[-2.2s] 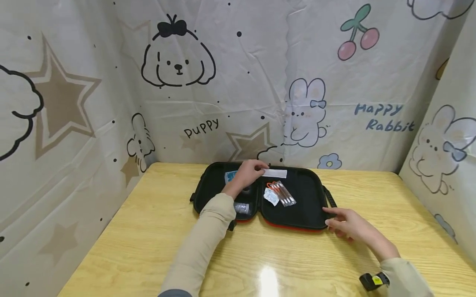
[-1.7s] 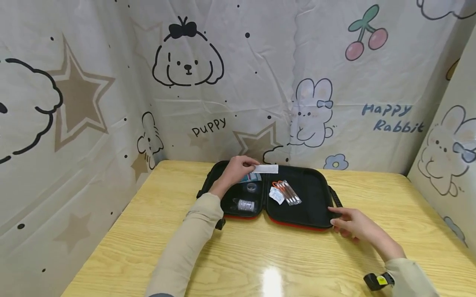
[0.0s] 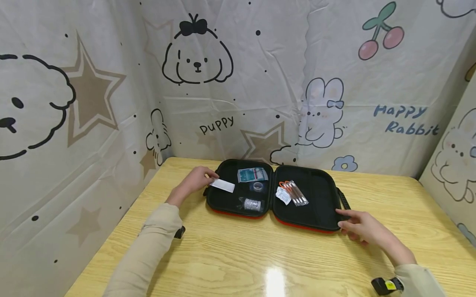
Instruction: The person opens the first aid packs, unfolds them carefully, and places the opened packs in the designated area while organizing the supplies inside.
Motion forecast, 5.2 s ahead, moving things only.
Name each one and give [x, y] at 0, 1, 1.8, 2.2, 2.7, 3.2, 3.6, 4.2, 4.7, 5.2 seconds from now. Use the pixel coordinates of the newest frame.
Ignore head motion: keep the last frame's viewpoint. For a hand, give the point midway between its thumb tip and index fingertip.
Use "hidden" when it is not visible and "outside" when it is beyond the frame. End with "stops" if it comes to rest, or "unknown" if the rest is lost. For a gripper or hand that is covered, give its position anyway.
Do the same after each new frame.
white wrapped adhesive bandage: [222, 185] [243, 192] [248, 196] [251, 197] [251, 197] hidden hidden hidden hidden hidden
left hand: [216, 178] [235, 182] [236, 181] [236, 180] [251, 181] [273, 187] stops
right hand: [333, 216] [333, 216] [333, 216] [333, 216] [333, 216] [333, 216] [334, 213] [321, 193] [304, 185] [296, 185]

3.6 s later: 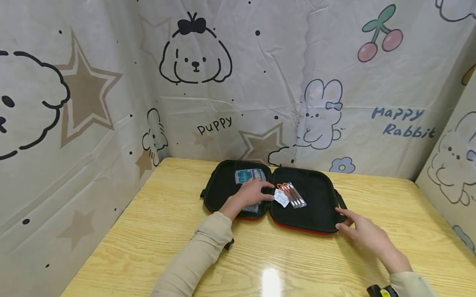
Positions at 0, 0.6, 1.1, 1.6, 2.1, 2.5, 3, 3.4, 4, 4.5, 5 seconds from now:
clear pack of iodine cotton swabs: [294, 196] [294, 196] [294, 196] [295, 195] [292, 193] [294, 195] [294, 191] [303, 188] [318, 196] [331, 207] [335, 215]
right hand: [332, 215] [319, 195] [302, 187] [294, 186] [291, 195] [294, 197] [299, 195] [310, 192] [328, 196] [340, 203] [342, 210]

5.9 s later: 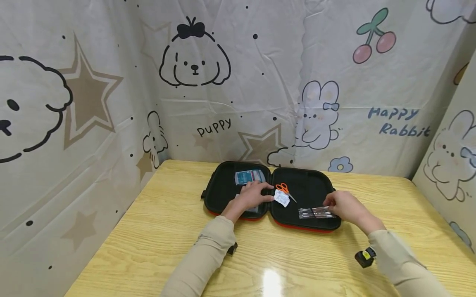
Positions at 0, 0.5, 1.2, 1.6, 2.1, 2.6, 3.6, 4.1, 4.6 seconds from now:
clear pack of iodine cotton swabs: [317, 213] [306, 215] [301, 216] stops
small white alcohol wipe packet: [282, 198] [282, 198] [282, 198] [282, 198] [282, 198] [282, 198] [281, 199] [283, 199] [297, 197]
right hand: [324, 206] [313, 211] [314, 213] [312, 211] [306, 203] [292, 195] [279, 195] [282, 194] [295, 191]

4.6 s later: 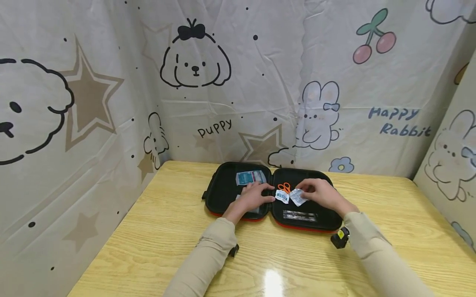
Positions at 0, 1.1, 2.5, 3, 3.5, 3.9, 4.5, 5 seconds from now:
small white alcohol wipe packet: [298, 197] [321, 204] [309, 207] [298, 205] [292, 203] stops
right hand: [296, 192] [318, 197] [313, 199] [305, 195] [300, 190] [306, 192] [297, 187] [290, 188]

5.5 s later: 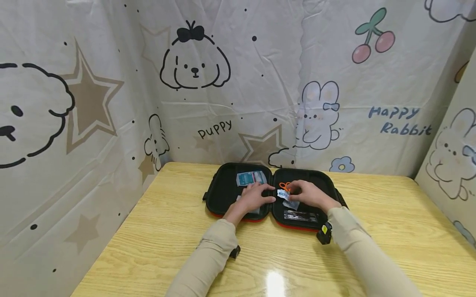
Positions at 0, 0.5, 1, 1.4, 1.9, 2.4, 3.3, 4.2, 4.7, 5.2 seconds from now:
small white alcohol wipe packet: [284, 195] [285, 190] [294, 188] [308, 190] [320, 194] [322, 201] [305, 204] stops
right hand: [286, 192] [288, 191] [299, 186] [311, 184] [321, 188] [323, 196] [309, 197] [310, 191] [299, 188] [291, 186]

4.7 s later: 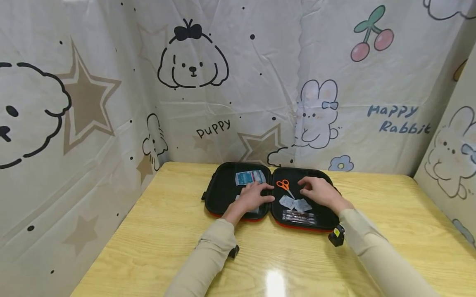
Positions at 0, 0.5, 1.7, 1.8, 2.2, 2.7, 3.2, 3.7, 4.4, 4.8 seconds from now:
small orange-handled scissors: [286, 188] [286, 188] [286, 187] [286, 187] [288, 183] [293, 179] [302, 177] [314, 179] [323, 191] [317, 192]
right hand: [298, 187] [290, 185] [288, 192] [287, 192] [290, 190] [295, 185] [306, 183] [320, 184] [329, 188] [324, 189]

